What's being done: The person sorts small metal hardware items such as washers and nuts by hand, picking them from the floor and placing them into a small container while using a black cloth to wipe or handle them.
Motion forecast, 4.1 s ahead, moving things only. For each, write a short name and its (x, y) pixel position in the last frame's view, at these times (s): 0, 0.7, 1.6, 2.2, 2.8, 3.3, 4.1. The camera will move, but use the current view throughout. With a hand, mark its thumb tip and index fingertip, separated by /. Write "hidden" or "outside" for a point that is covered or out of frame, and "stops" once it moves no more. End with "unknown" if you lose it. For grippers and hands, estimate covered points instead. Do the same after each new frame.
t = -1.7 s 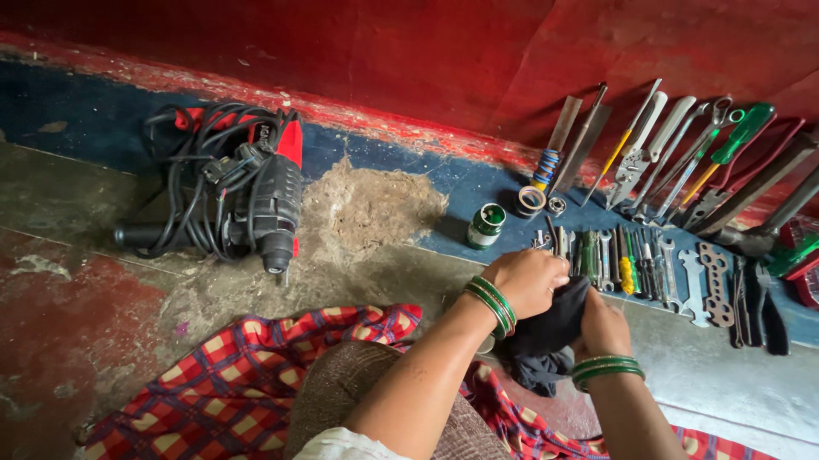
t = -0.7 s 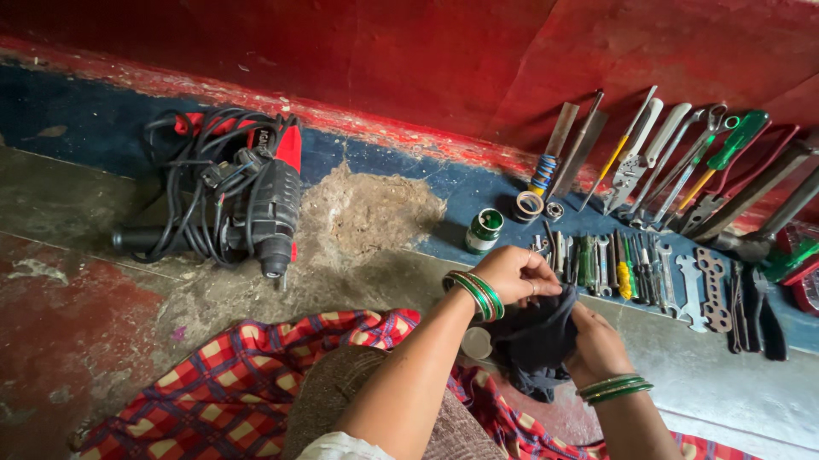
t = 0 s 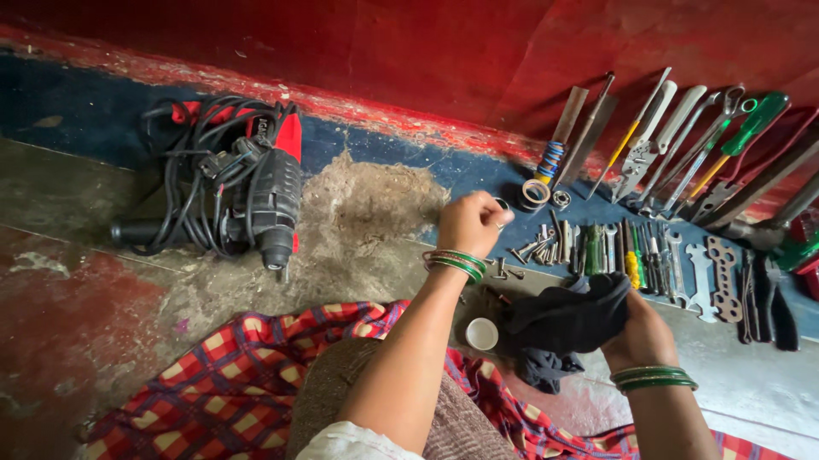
black cloth: (563, 325) (563, 330) (539, 331) (551, 333) (555, 329) (556, 331) (543, 325)
left hand: (508, 220)/(500, 217) (501, 266)/(504, 262) (566, 285)/(560, 277) (572, 270)/(572, 262) (485, 202)/(484, 197) (512, 262)/(512, 256) (567, 264)/(561, 253)
right hand: (624, 282)/(602, 278) (631, 290)/(612, 284) (581, 288)/(576, 282) (588, 284)/(588, 289) (604, 283)/(591, 279) (609, 285)/(597, 284) (584, 283)/(580, 275)

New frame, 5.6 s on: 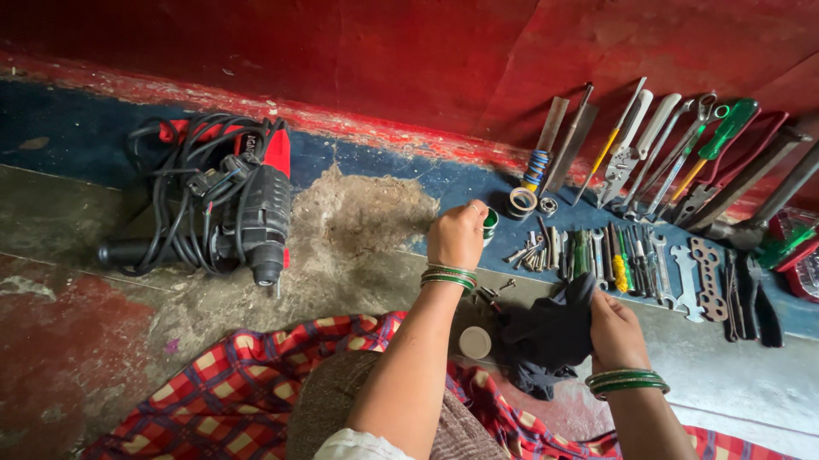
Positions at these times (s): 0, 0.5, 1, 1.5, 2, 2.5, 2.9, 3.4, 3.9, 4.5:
black cloth: (546, 336) (552, 335) (540, 337) (550, 343) (550, 333) (600, 343) (574, 346) (540, 344) (539, 345) (554, 346)
small red-handled piece: (490, 300) (490, 300) (490, 300) (490, 300) (490, 300) (490, 300) (504, 296) (525, 288) (509, 255) (487, 210)
left hand: (481, 212)/(481, 210) (507, 284)/(504, 276) (536, 288)/(540, 282) (557, 290)/(564, 278) (479, 216)/(479, 215) (490, 287)/(498, 285) (487, 285)/(494, 290) (513, 280)/(515, 283) (562, 280)/(549, 275) (484, 195)/(464, 196)
right hand: (595, 288)/(576, 293) (603, 292)/(585, 296) (574, 297)/(575, 288) (588, 294)/(581, 305) (601, 291)/(584, 293) (670, 308)/(652, 314) (607, 316)/(606, 312) (549, 303)/(551, 289) (566, 288)/(550, 289) (595, 297)/(580, 302)

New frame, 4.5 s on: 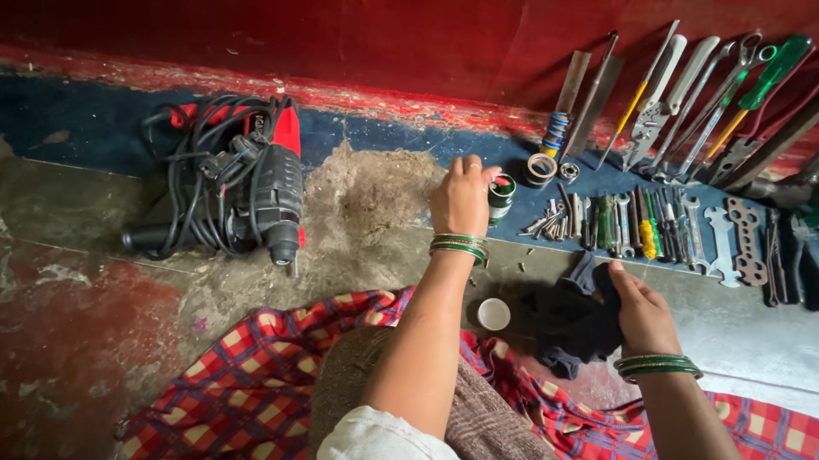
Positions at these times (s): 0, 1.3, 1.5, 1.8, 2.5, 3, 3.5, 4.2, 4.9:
black cloth: (573, 319) (557, 327) (566, 315) (576, 312) (566, 311) (563, 345) (510, 353) stops
left hand: (495, 167)/(475, 169) (506, 197)/(513, 180) (508, 182)/(501, 179) (506, 190)/(504, 190) (481, 169)/(476, 159) (436, 195)/(437, 195) (428, 189)/(432, 187) stops
right hand: (616, 268)/(601, 274) (567, 283)/(572, 289) (560, 290)/(568, 294) (555, 288)/(569, 296) (550, 281)/(564, 290) (559, 320)/(580, 317) (530, 280)/(525, 261) (499, 283)/(480, 262) (511, 282)/(506, 261)

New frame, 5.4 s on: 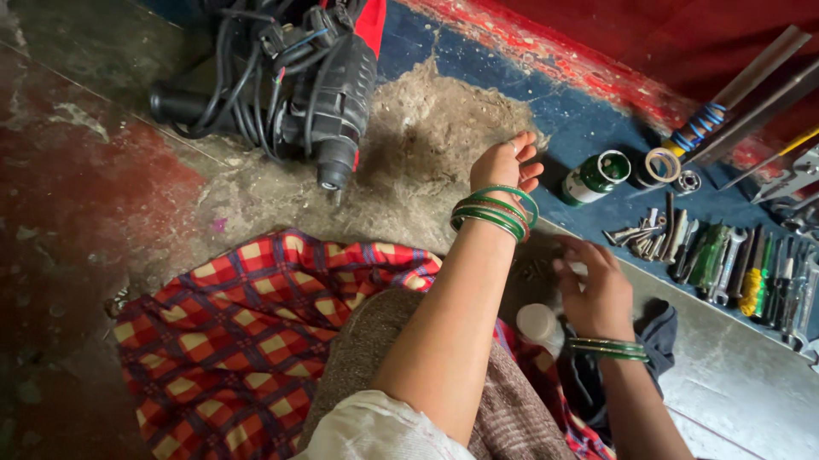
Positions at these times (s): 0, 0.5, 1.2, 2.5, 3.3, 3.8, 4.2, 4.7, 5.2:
black cloth: (612, 368) (612, 368) (612, 368) (612, 368) (612, 368) (612, 368) (612, 368) (676, 211) (613, 178)
handful of small screws: (534, 270) (522, 269) hidden (563, 193) (542, 190) (563, 196) (567, 185) hidden hidden
left hand: (522, 137)/(530, 136) (522, 139)/(531, 139) (526, 146)/(534, 145) (557, 178)/(572, 183) (541, 156)/(557, 162) (563, 164)/(591, 169) (568, 146)/(600, 143) (595, 151)/(648, 137) (602, 169)/(643, 162)
right hand: (545, 268)/(551, 237) (520, 283)/(526, 245) (550, 293)/(525, 269) (595, 209)/(596, 189) (557, 260)/(558, 255) (593, 233)/(605, 222) (598, 315)/(627, 286) (674, 221)/(715, 189) (619, 168)/(645, 148)

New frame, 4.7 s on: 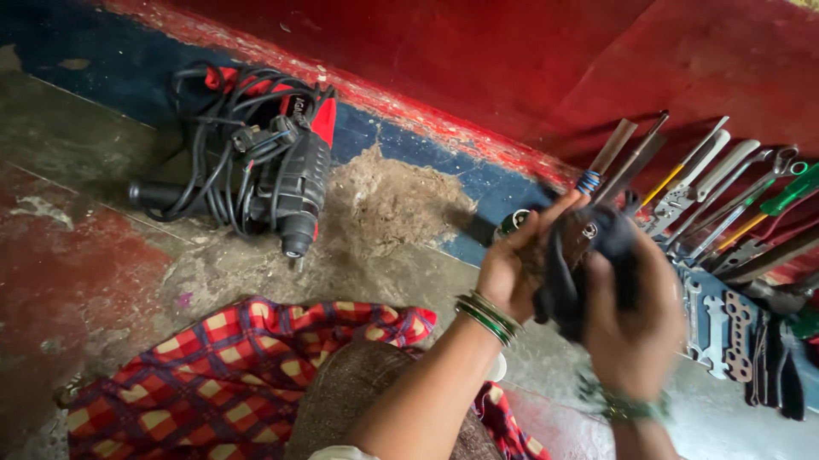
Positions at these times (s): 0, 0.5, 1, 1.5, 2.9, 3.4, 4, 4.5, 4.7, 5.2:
black cloth: (586, 266) (535, 240) (522, 243) (620, 279) (572, 304) (564, 316) (553, 319) (526, 277) (530, 278) (543, 293)
small green jar: (516, 226) (516, 226) (516, 226) (516, 226) (516, 226) (516, 226) (516, 226) (535, 234) (526, 248) (522, 258)
left hand: (526, 214)/(566, 202) (534, 228)/(566, 221) (528, 218)/(559, 211) (517, 230)/(555, 229) (506, 222)/(509, 235) (591, 254)/(572, 269) (555, 240)/(548, 256) (515, 224)/(504, 239) (511, 227)/(498, 240) (530, 247)/(500, 260)
right hand: (595, 271)/(620, 243) (546, 228)/(564, 211) (541, 230)/(558, 215) (663, 251)/(631, 237) (631, 259)/(603, 277) (601, 260)/(596, 271) (574, 266)/(574, 276) (512, 254)/(553, 218) (501, 267)/(533, 235) (500, 282)/(534, 248)

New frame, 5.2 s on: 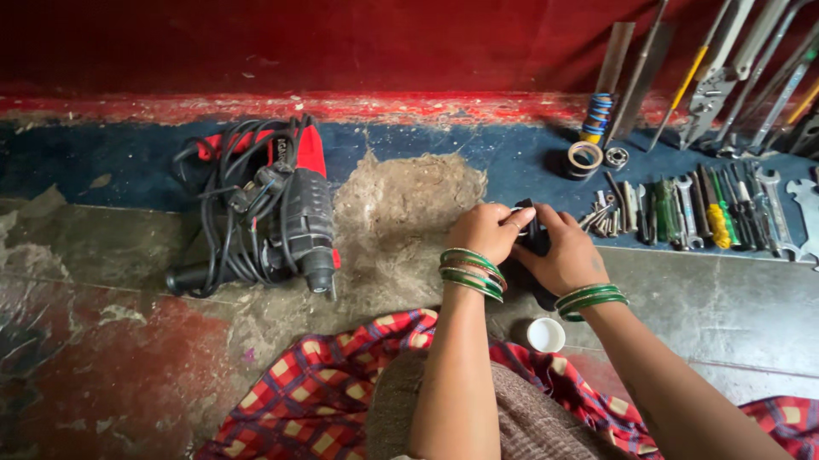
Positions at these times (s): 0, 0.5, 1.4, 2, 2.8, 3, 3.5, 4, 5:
black cloth: (534, 259) (549, 247) (550, 244) (554, 250) (583, 253) (583, 255) (572, 262) (565, 261) (566, 257)
small green jar: (522, 222) (514, 241) stops
handful of small screws: hidden (491, 214) (519, 231) (521, 234) hidden hidden hidden hidden (482, 221)
left hand: (528, 207)/(507, 229) (465, 170)/(510, 169) (527, 192)/(553, 183) (528, 193)/(551, 190) (492, 193)/(507, 189) (489, 187)/(506, 188) (506, 190)/(519, 181) (494, 186)/(498, 194) (465, 190)/(487, 179)
right hand: (513, 251)/(538, 204) (538, 217)/(551, 199) (527, 216)/(544, 200) (532, 210)/(559, 203) (586, 197)/(597, 196) (601, 194)/(605, 201) (559, 203)/(567, 217) (566, 206)/(579, 205) (556, 207)/(581, 198)

